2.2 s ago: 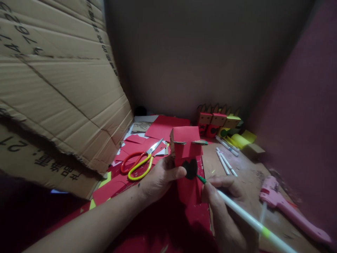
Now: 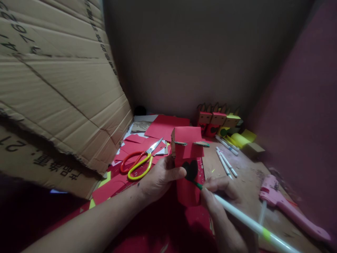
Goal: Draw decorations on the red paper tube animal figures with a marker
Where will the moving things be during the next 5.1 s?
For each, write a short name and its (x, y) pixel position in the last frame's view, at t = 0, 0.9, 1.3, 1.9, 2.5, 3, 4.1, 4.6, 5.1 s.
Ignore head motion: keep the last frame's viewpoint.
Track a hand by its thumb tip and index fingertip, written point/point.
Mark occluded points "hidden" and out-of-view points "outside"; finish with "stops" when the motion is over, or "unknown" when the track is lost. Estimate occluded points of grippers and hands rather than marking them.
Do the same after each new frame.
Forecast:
red paper tube animal with dark heart: (189, 165) (188, 167) (186, 164) (185, 166) (184, 157) (184, 163) (186, 157) (185, 165) (187, 169)
white marker with green tip: (242, 216) (247, 215) (248, 209) (231, 213) (225, 207) (229, 218) (229, 213) (240, 225) (248, 228)
left hand: (190, 169)/(196, 159) (189, 172)/(196, 160) (182, 167)/(194, 160) (173, 156)/(193, 163) (177, 154)/(189, 154) (176, 156)/(190, 157) (185, 166)/(189, 152) (180, 177)/(192, 154) (183, 179)/(192, 161)
right hand: (204, 187)/(202, 197) (213, 184)/(213, 193) (223, 182)/(217, 179) (212, 187)/(207, 187) (205, 183)/(204, 174) (210, 191)/(208, 187) (205, 181)/(204, 175) (208, 190)/(209, 190) (207, 187)/(207, 188)

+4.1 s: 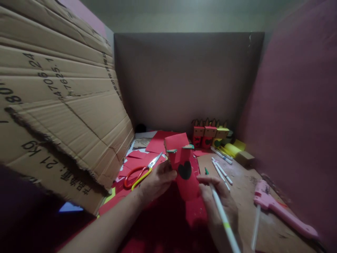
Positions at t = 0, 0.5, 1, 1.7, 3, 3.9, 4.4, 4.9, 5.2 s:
red paper tube animal with dark heart: (183, 166) (183, 172) (185, 176) stops
white marker with green tip: (221, 212) (228, 217) (234, 219) (234, 220) (238, 222) (238, 222) (237, 224) (235, 227) (234, 228)
left hand: (182, 173)/(186, 161) (178, 182)/(187, 163) (181, 185)/(188, 169) (182, 183)/(189, 167) (184, 185)/(190, 168) (185, 185)/(191, 167) (185, 184)/(192, 165) (185, 185)/(191, 166) (184, 185)/(189, 168)
right hand: (200, 186)/(199, 181) (202, 192)/(202, 192) (201, 189)/(201, 191) (201, 188)/(200, 191) (204, 193)/(203, 198) (205, 190)/(204, 194) (203, 194)/(202, 200) (202, 196)/(201, 203) (201, 197)/(201, 203)

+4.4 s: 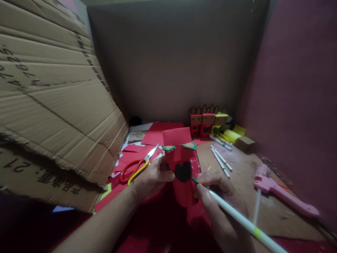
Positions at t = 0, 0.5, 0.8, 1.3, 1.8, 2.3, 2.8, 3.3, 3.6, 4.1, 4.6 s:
left hand: (179, 177)/(188, 156) (179, 177)/(187, 156) (178, 177)/(185, 159) (179, 178)/(188, 159) (179, 178)/(185, 160) (179, 179)/(186, 160) (179, 180)/(186, 160) (178, 182)/(187, 163) (177, 183)/(186, 163) (177, 182)/(187, 163) (178, 183)/(187, 166)

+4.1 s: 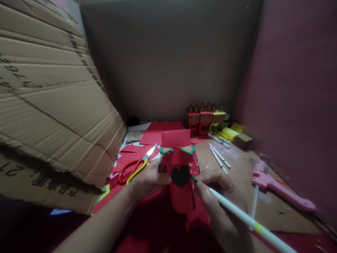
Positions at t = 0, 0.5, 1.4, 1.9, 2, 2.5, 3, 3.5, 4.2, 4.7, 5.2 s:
white marker with green tip: (238, 213) (238, 212) (238, 213) (239, 215) (239, 215) (240, 217) (237, 221) (235, 221) (232, 221) (233, 221) (234, 218)
right hand: (199, 182)/(199, 187) (199, 180)/(198, 185) (199, 180)/(198, 187) (199, 183)/(199, 192) (199, 184)/(199, 193) (199, 187)/(200, 197) (196, 188)/(197, 200) (198, 189)/(197, 200) (197, 190)/(197, 202) (197, 190)/(198, 202) (197, 189)/(198, 198)

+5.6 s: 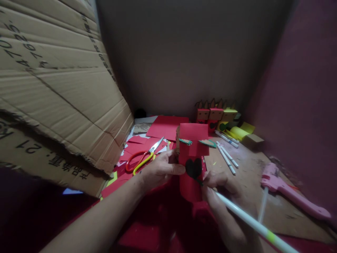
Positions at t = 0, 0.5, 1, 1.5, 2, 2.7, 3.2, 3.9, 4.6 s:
red paper tube animal with dark heart: (193, 163) (193, 162) (193, 162) (193, 162) (193, 161) (192, 161) (189, 158) (187, 157) (179, 146)
white marker with green tip: (246, 217) (239, 219) (236, 217) (240, 218) (249, 217) (252, 216) (243, 205) (237, 200) (222, 187)
left hand: (189, 172)/(196, 158) (188, 170)/(195, 157) (189, 170)/(195, 157) (189, 171)/(196, 157) (188, 170)/(195, 157) (189, 169)/(196, 155) (188, 169)/(194, 148) (186, 167)/(191, 146) (175, 150)/(181, 144)
right hand: (207, 185)/(206, 194) (207, 186)/(207, 195) (203, 185)/(203, 191) (205, 184)/(206, 194) (208, 184)/(208, 194) (210, 182)/(211, 188) (219, 171)/(215, 170) (214, 172)/(210, 167) (203, 170)/(206, 164)

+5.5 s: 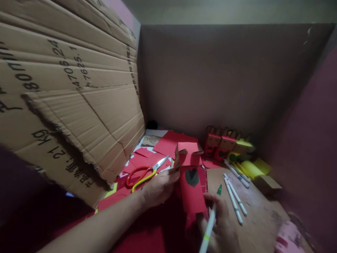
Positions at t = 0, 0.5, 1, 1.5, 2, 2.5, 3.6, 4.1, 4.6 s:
red paper tube animal with dark heart: (191, 176) (191, 182) (191, 181) (190, 183) (190, 184) (190, 186) (194, 197) stops
white marker with green tip: (210, 222) (210, 230) (211, 233) (209, 238) (209, 238) (209, 241) outside stops
left hand: (183, 172)/(191, 172) (185, 174)/(197, 179) (191, 214)/(197, 187) (193, 216)/(196, 188) (190, 214)/(196, 189) (188, 215)/(196, 191) (189, 232)/(199, 201) stops
right hand: (199, 205)/(203, 198) (198, 213)/(199, 210) (200, 215)/(201, 208) (201, 219)/(201, 212) (200, 222)/(199, 214) (198, 224)/(198, 217) (212, 220)/(214, 219) stops

